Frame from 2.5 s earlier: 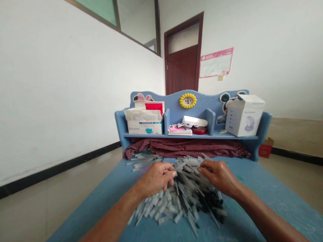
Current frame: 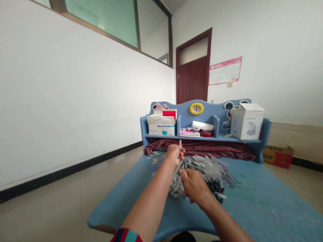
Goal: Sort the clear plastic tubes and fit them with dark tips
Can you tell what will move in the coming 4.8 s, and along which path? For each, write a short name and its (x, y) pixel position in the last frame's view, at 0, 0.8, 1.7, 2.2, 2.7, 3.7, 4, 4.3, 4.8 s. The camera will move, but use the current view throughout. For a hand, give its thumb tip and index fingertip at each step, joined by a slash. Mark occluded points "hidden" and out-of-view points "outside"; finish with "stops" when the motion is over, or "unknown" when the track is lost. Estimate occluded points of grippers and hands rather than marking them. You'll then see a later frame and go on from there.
clear plastic tube: (181, 147) (178, 155) (182, 159) (173, 157) (175, 161) (166, 156) hidden hidden hidden
thin dark pen refill: hidden hidden (193, 153) (216, 154) (200, 154) hidden hidden hidden hidden
left hand: (182, 143)/(183, 144) (179, 157)/(178, 160) (181, 162)/(179, 165) (173, 159)/(171, 164) (174, 162)/(171, 168) (163, 157)/(161, 163) (162, 157)/(160, 156) (164, 160)/(164, 157) (164, 155)/(164, 156)
right hand: (181, 170)/(180, 184) (184, 156)/(188, 160) (192, 151)/(197, 157) (222, 152)/(225, 161) (207, 156)/(208, 161) (196, 174)/(202, 178) (200, 172)/(205, 177) (204, 170)/(207, 175) (206, 164)/(207, 168)

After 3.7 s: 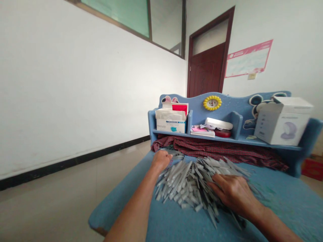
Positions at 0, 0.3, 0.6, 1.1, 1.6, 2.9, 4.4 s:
clear plastic tube: hidden hidden hidden (178, 149) (212, 166) stops
left hand: (171, 156)/(169, 163) (170, 155)/(168, 154) (172, 159)/(171, 156) (172, 154)/(173, 155) (201, 167)/(202, 171) (201, 168)/(200, 174) (203, 167)/(195, 176)
right hand: (210, 183)/(218, 189) (217, 182)/(222, 188) (222, 180)/(225, 186) (225, 172)/(225, 177) (224, 164)/(228, 180) (223, 167)/(220, 167) (228, 164)/(230, 165)

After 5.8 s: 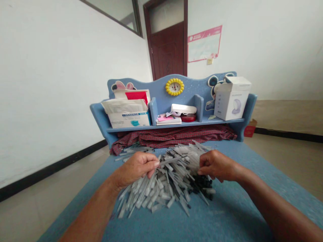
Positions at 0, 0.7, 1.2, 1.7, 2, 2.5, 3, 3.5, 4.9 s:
clear plastic tube: (169, 161) (173, 167) (154, 156) (152, 150) (166, 151) (165, 142) (129, 135) (148, 160) hidden
thin dark pen refill: hidden (190, 162) (190, 150) (191, 156) hidden hidden hidden hidden hidden
left hand: (160, 164)/(158, 173) (164, 169)/(160, 179) (147, 159)/(145, 166) (154, 150)/(154, 151) (169, 152)/(170, 153) (167, 134)/(171, 140) (139, 125)/(141, 128) (150, 164)/(147, 167) (132, 162)/(136, 163)
right hand: (201, 173)/(203, 175) (196, 164)/(196, 166) (202, 156)/(204, 162) (192, 159)/(193, 163) (178, 172)/(180, 178) (165, 155)/(167, 171) unknown

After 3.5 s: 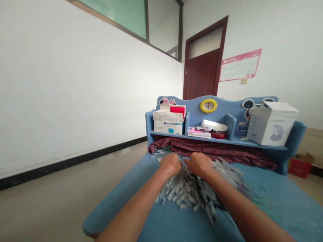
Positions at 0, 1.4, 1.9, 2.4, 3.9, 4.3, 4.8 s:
clear plastic tube: hidden (174, 155) (198, 162) (199, 165) stops
left hand: (181, 163)/(178, 165) (167, 158)/(169, 160) (188, 166)/(191, 168) (191, 168)/(191, 171) (191, 165)/(189, 173) (191, 166)/(189, 173) (194, 168)/(191, 171)
right hand: (185, 159)/(192, 161) (206, 164)/(211, 175) (206, 158)/(214, 170) (206, 162)/(212, 173) (207, 158)/(211, 164) (207, 162)/(211, 166) (209, 163)/(211, 166)

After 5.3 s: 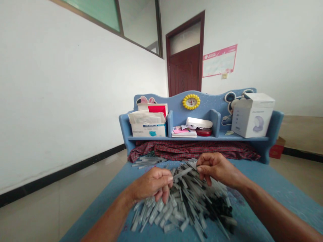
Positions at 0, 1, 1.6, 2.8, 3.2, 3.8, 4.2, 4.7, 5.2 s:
clear plastic tube: (182, 173) (183, 177) (180, 174) (165, 164) (188, 152) (180, 149) (158, 141) (176, 167) (176, 174)
left hand: (175, 179)/(170, 189) (178, 185)/(172, 192) (173, 181)/(170, 188) (168, 161)/(167, 165) (190, 161)/(190, 163) unknown
right hand: (196, 170)/(199, 171) (191, 168)/(196, 177) (192, 166)/(198, 175) (185, 183)/(192, 190) (182, 180)/(186, 196) (181, 154)/(184, 174) (194, 186)/(206, 210) (218, 201)/(230, 213) (222, 198)/(231, 210)

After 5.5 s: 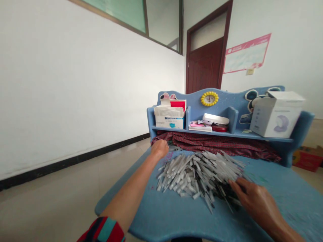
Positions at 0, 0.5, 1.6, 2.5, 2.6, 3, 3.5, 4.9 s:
left hand: (169, 147)/(168, 148) (170, 151)/(169, 148) (194, 154)/(195, 152) (197, 160)/(195, 162) (197, 159)/(196, 163) (197, 158)/(194, 163) stops
right hand: (229, 182)/(236, 195) (228, 187)/(233, 198) (203, 147)/(210, 160) (203, 154)/(209, 162) (204, 155)/(207, 161) (202, 151)/(210, 160) (202, 152)/(210, 159) (203, 153)/(206, 155)

